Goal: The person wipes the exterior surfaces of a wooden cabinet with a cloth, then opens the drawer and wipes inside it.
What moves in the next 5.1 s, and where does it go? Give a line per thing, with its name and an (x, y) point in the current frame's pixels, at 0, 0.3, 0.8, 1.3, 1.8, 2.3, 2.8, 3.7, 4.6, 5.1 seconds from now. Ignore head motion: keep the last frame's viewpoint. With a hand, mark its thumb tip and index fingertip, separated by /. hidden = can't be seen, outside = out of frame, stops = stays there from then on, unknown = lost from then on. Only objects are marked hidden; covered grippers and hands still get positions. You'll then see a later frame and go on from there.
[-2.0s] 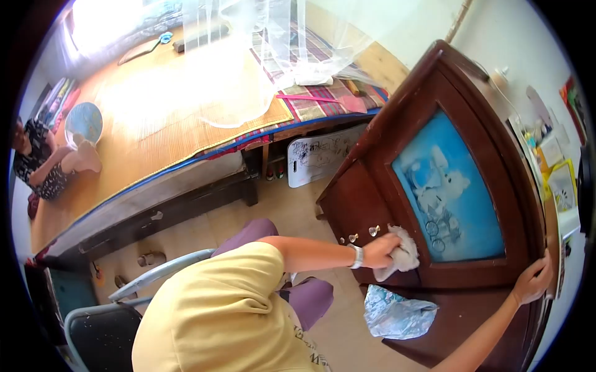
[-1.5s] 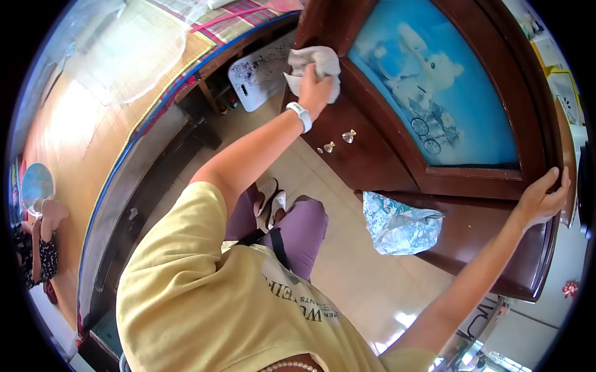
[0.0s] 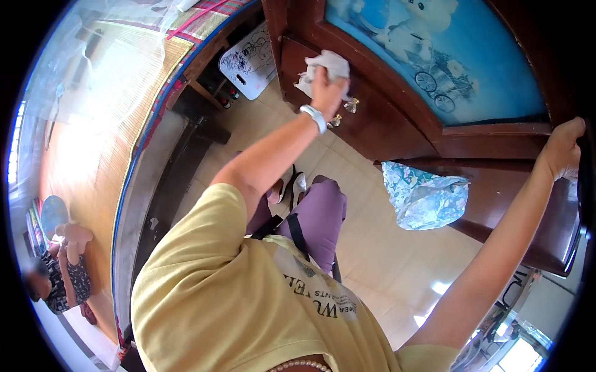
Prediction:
light grey cleaning cloth: (326, 73) (403, 137) (318, 72) (326, 100) (375, 165) (353, 189) (280, 194) (308, 246) (270, 224) (308, 221)
left hand: (350, 83)/(341, 67) (415, 156)/(414, 144) (304, 61)/(295, 55) (334, 109)/(328, 106) (377, 155)/(377, 142) (357, 179)/(364, 163) (275, 191)/(279, 178) (276, 234)/(281, 221) (259, 234)/(258, 207) (293, 234)/(301, 206)

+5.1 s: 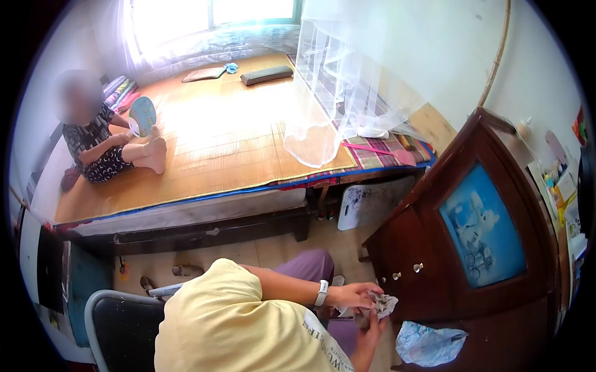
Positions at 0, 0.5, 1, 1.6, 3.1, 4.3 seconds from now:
light grey cleaning cloth: (377, 306) (386, 316) (390, 324) (401, 337) (541, 252) (525, 224)
left hand: (372, 305)/(382, 294) (367, 283)/(372, 279) (390, 274)/(394, 271) (448, 271)/(464, 266) (439, 242)/(452, 235) (509, 175)/(512, 152)
right hand: (372, 312)/(382, 302) (402, 320)/(398, 306) (401, 331)/(399, 321) (412, 343)/(409, 335) (546, 259)/(560, 244) (519, 243)/(520, 225)

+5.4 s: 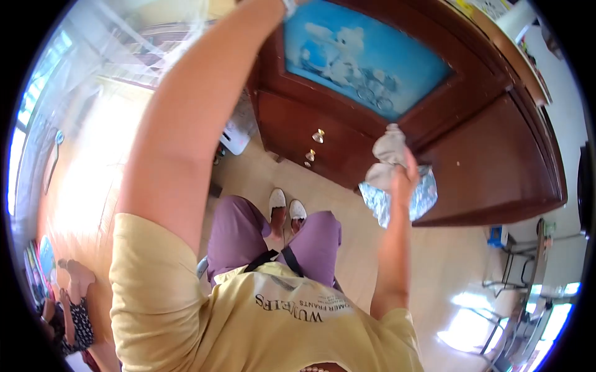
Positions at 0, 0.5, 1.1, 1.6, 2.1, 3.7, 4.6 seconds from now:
light grey cleaning cloth: (388, 156) (420, 71) (283, 90) (372, 122) (414, 84) (373, 152) (357, 162)
left hand: outside outside outside outside outside (319, 14)/outside (246, 200)/(239, 190)
right hand: (407, 164)/(412, 143) (419, 72)/(446, 71) (287, 64)/(284, 47) (380, 131)/(373, 114) (415, 94)/(434, 75) (367, 145)/(381, 143) (360, 159)/(370, 152)

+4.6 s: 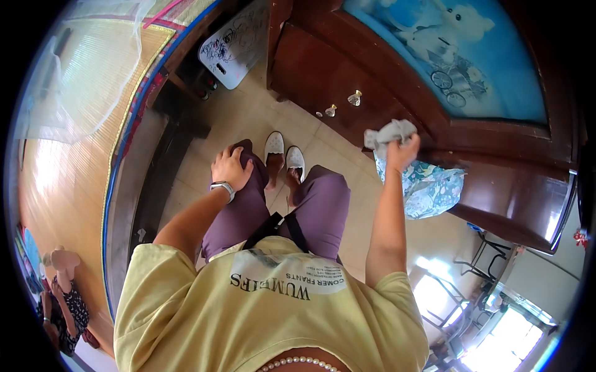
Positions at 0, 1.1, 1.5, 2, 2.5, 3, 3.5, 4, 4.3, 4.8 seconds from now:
light grey cleaning cloth: (390, 137) (385, 93) (318, 45) (311, 89) (378, 139) (368, 137) (335, 116) (376, 149) (361, 139) (333, 118)
right hand: (395, 135)/(408, 131) (400, 88)/(394, 78) (317, 36)/(319, 31) (305, 84)/(307, 83) (382, 135)/(382, 131) (366, 136)/(371, 137) (338, 112)/(338, 113) (373, 133)/(375, 135) (361, 133)/(367, 138) (340, 114)/(338, 117)

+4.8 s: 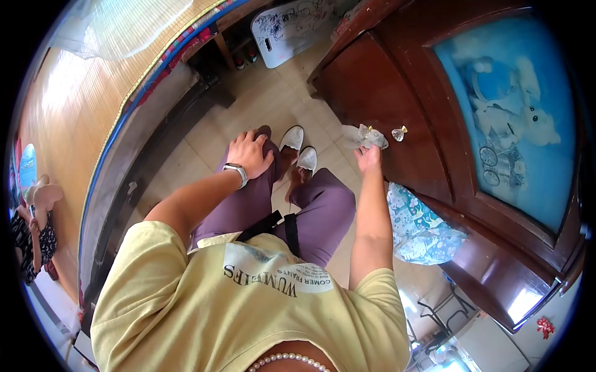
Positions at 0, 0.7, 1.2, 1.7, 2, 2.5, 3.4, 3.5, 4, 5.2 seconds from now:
light grey cleaning cloth: (365, 138) (349, 94) (338, 103) (382, 163) (407, 194) (375, 251) (333, 280) (332, 282) (337, 270) (349, 277)
left hand: (270, 153)/(265, 137) (269, 154)/(264, 138) (269, 152)/(264, 136) (270, 155)/(265, 139) (271, 160)/(266, 142) (267, 187)/(265, 176) (327, 269)/(337, 257) (329, 271)/(341, 260) (327, 251)/(342, 247) (350, 287)/(361, 264)
right hand: (374, 137)/(369, 138) (345, 92)/(341, 84) (335, 104)/(339, 109) (397, 169)/(396, 166) (419, 215)/(414, 198) (400, 269)/(398, 245) (352, 285)/(348, 275) (351, 288)/(347, 277) (365, 279)/(366, 271) (367, 267)/(361, 248)

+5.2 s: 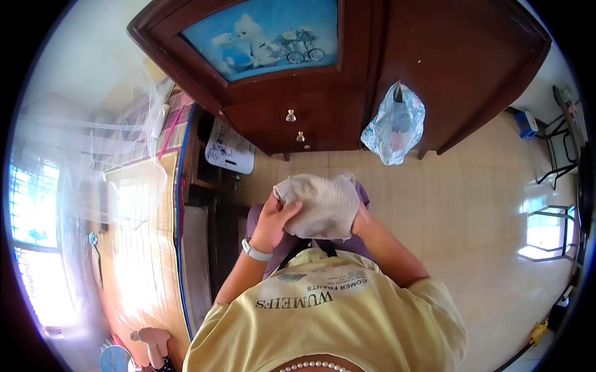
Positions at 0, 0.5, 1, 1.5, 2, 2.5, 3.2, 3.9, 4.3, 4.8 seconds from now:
light grey cleaning cloth: (319, 205) (339, 202) (360, 200) (367, 196) (360, 200) (363, 184) (410, 75) outside (355, 1) (353, 22)
left hand: (298, 202)/(299, 185) (296, 195)/(292, 184) (295, 128)/(290, 121) (295, 130)/(294, 114) (297, 132)/(294, 116) (300, 148)/(299, 131) outside outside outside outside
right hand: (331, 188)/(315, 183) (361, 183)/(343, 177) (360, 195)/(352, 179) (367, 198)/(358, 182) (370, 193)/(359, 181) (390, 163)/(362, 161) (417, 71)/(417, 56) outside outside (350, 4)/outside

